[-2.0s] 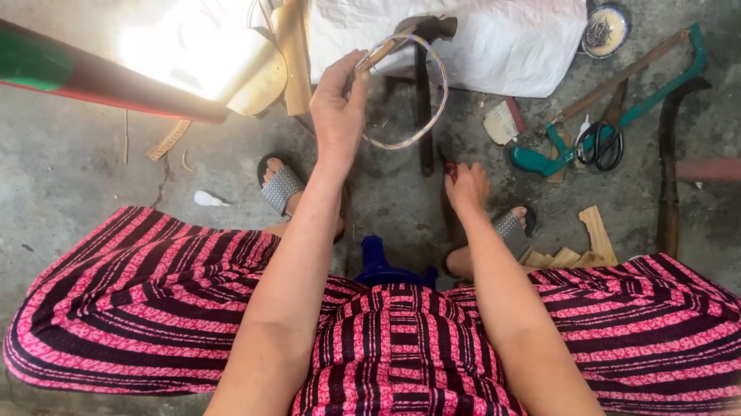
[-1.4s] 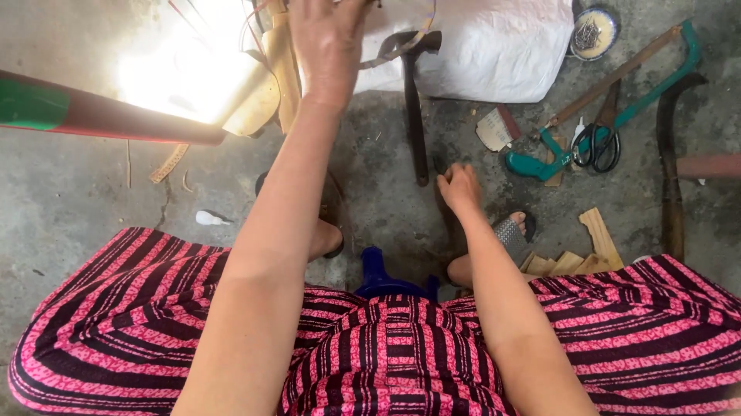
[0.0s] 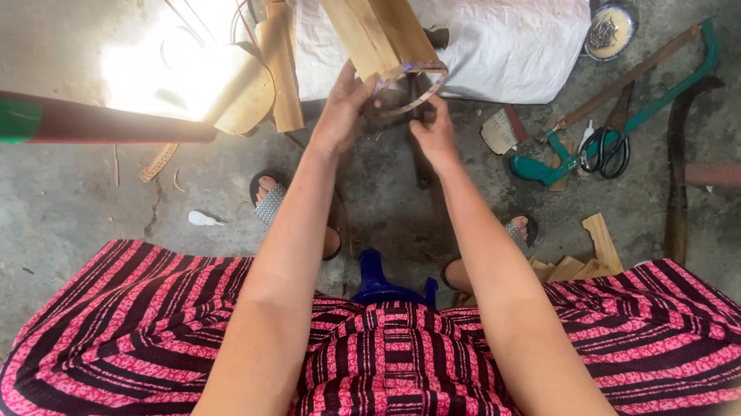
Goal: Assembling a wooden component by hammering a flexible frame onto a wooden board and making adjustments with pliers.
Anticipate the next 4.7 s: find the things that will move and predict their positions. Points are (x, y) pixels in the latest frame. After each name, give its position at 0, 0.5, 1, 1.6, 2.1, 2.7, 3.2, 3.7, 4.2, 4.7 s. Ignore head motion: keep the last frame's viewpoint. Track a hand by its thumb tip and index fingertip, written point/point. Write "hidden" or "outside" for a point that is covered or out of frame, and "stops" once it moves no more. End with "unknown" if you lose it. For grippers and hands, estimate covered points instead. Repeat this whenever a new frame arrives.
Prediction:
bamboo hoop with purple ties: (408, 90) (415, 79) (428, 79) (427, 69) (427, 70) (426, 81) (422, 88) (420, 92) (421, 89) (415, 93)
pale wooden board: (361, 35) (364, 27) (384, 30) (386, 21) (372, 15) (374, 22) (376, 23) (375, 16) (377, 13) (371, 18)
darker tan wooden board: (403, 30) (415, 23) (436, 32) (434, 28) (433, 29) stops
claw hammer: (417, 102) (473, 101) (504, 113) (510, 104) (543, 101) (494, 66) (476, 85) (485, 77) (474, 86) (513, 132)
left hand: (377, 76)/(377, 55) (373, 60)/(379, 48) (384, 56)/(382, 36) (414, 55)/(417, 34) (405, 46)/(412, 51) (399, 52)/(408, 53) (406, 57)/(413, 52) (417, 52)/(411, 52) (418, 51)/(410, 52) (398, 53)/(406, 54)
right hand: (414, 121)/(426, 96) (462, 132)/(472, 122) (491, 132)/(506, 130) (501, 133)/(522, 98) (522, 119)/(537, 102) (471, 97)/(495, 58) (458, 110)/(478, 77) (466, 104)/(490, 67) (460, 114)/(477, 78) (497, 141)/(527, 122)

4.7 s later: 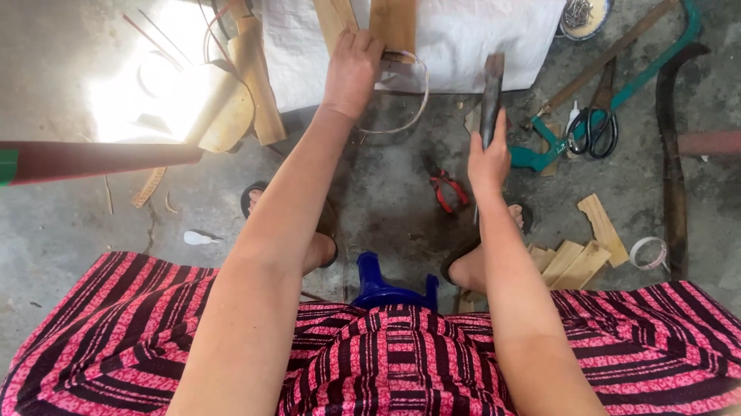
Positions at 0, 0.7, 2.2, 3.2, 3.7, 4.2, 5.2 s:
bamboo hoop with purple ties: (389, 91) (398, 81) (402, 112) (512, 162) (488, 120) (434, 118) (470, 78)
pale wooden board: (335, 21) (394, 154) (410, 192) (447, 294) (461, 271) (423, 256) (477, 166)
darker tan wooden board: (394, 25) (440, 83) (492, 143) (414, 194) (399, 168) (382, 161) (391, 202)
claw hammer: (489, 121) hidden (446, 154) stops
left hand: (367, 52)/(375, 53) (385, 77)/(393, 84) (396, 150)/(419, 118) (380, 126)/(416, 112) (338, 109)/(367, 87) (349, 90)/(374, 65) (337, 86)/(346, 47)
right hand: (477, 131)/(505, 108) (419, 109)/(492, 50) (477, 143)/(530, 100) (426, 201)/(431, 136) (412, 197)/(393, 166) (398, 171)/(410, 133) (388, 206)/(371, 191)

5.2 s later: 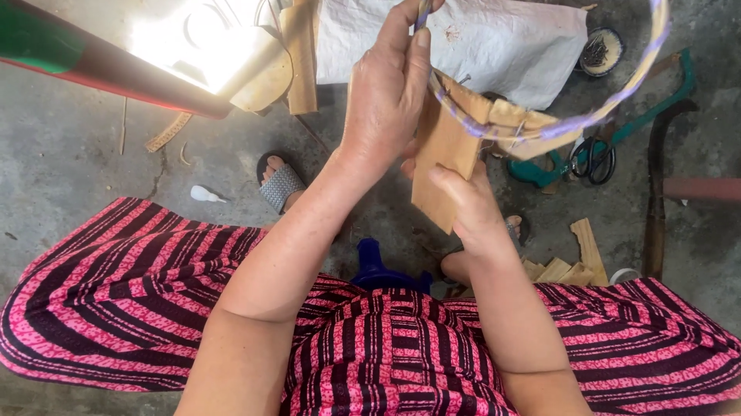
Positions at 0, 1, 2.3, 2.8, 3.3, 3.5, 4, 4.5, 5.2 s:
bamboo hoop with purple ties: (542, 46) (486, 46) (446, 42) (483, 29) (480, 27) (471, 29) (471, 29) (478, 23) (466, 26)
pale wooden board: (530, 129) (482, 115) (455, 145) (487, 137) (482, 134) (475, 140) (473, 140) (470, 137) (476, 147)
darker tan wooden board: (446, 153) (418, 132) (440, 160) stops
left hand: (422, 35)/(435, 4) (391, 35)/(408, 11) (421, 66)/(436, 63) (461, 74)/(455, 84) (450, 64)/(451, 77) (443, 62)/(445, 74) (439, 63)/(441, 76) (436, 61)/(439, 77) (433, 66)/(436, 74)
right hand: (429, 168)/(411, 157) (414, 157)/(416, 127) (478, 170)/(430, 158) (501, 150)/(453, 141) (496, 144)/(448, 133) (506, 138)/(441, 125) (502, 134)/(436, 139) (485, 136)/(441, 143) (511, 132)/(432, 139)

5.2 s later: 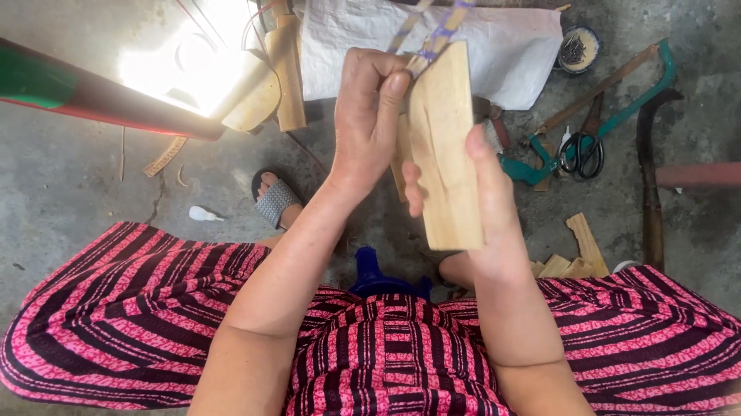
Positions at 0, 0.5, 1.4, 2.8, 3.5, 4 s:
bamboo hoop with purple ties: (428, 35) (465, 46) (436, 35) (401, 167) stops
pale wooden board: (446, 147) (447, 141) (450, 156) (457, 115) (463, 90) (472, 130)
left hand: (395, 74)/(402, 81) (395, 65)/(406, 85) (396, 73)/(405, 86) (412, 82)/(417, 99) (401, 82)/(400, 78) (372, 178)/(362, 169)
right hand: (475, 130)/(407, 143) (464, 143)/(419, 153) (484, 126)/(412, 127) (462, 156)/(460, 101) (464, 125)/(464, 94) (489, 116)/(462, 120)

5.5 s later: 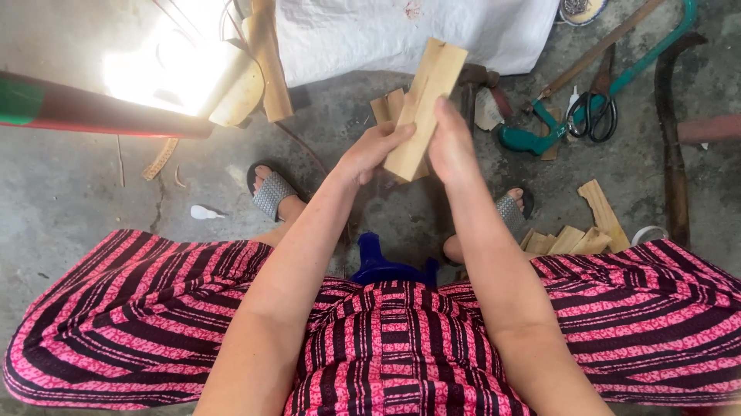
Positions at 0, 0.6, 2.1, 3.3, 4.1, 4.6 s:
bamboo hoop with purple ties: hidden (310, 182) (371, 96) (368, 90) (378, 151) hidden
pale wooden board: (424, 110) (360, 58) (408, 16) outside (475, 125) (598, 158)
claw hammer: (467, 116) (463, 129) (481, 43) (480, 40) (469, 70) (469, 70)
left hand: (417, 123)/(412, 128) (343, 65)/(341, 77) (406, 52)/(395, 61) (399, 43)/(400, 54) (383, 120)/(387, 140) (425, 143)/(432, 84)
right hand: (442, 87)/(426, 87) (450, 145)/(472, 130) (477, 44)/(475, 33) (469, 66)/(493, 35) (466, 50)/(469, 50) (451, 86)/(449, 105)

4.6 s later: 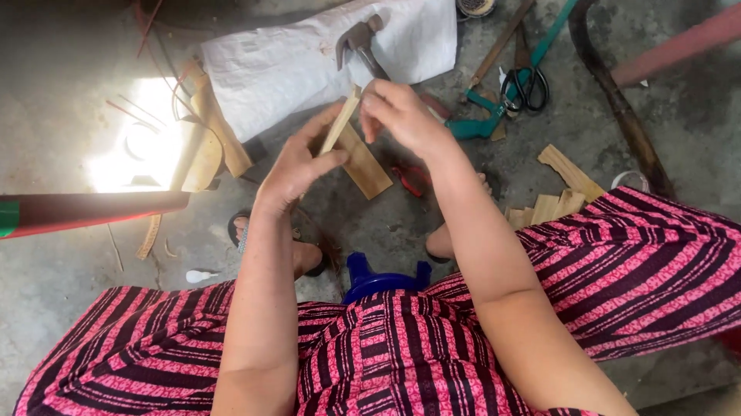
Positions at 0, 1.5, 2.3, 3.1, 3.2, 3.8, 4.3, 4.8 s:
pale wooden board: (340, 122) (303, 175) (286, 175) (286, 175) (286, 175) (286, 175) (286, 175) hidden
darker tan wooden board: (364, 162) (364, 162) (353, 148) (280, 132) (274, 136) (219, 158) (246, 141) (294, 124)
left hand: (351, 154)/(346, 102) (319, 192)/(291, 163) (299, 152)/(281, 137) (277, 120)/(287, 103) (270, 122)/(271, 101) (177, 149)/(200, 142) (220, 126)/(234, 122) (279, 111)/(312, 109)
right hand: (364, 99)/(369, 115) (501, 11)/(496, 16) (362, 187)/(362, 146) (298, 163)/(283, 124) (292, 164)/(276, 127) (345, 171)/(345, 170) (442, 65)/(441, 64) (411, 91)/(415, 85)

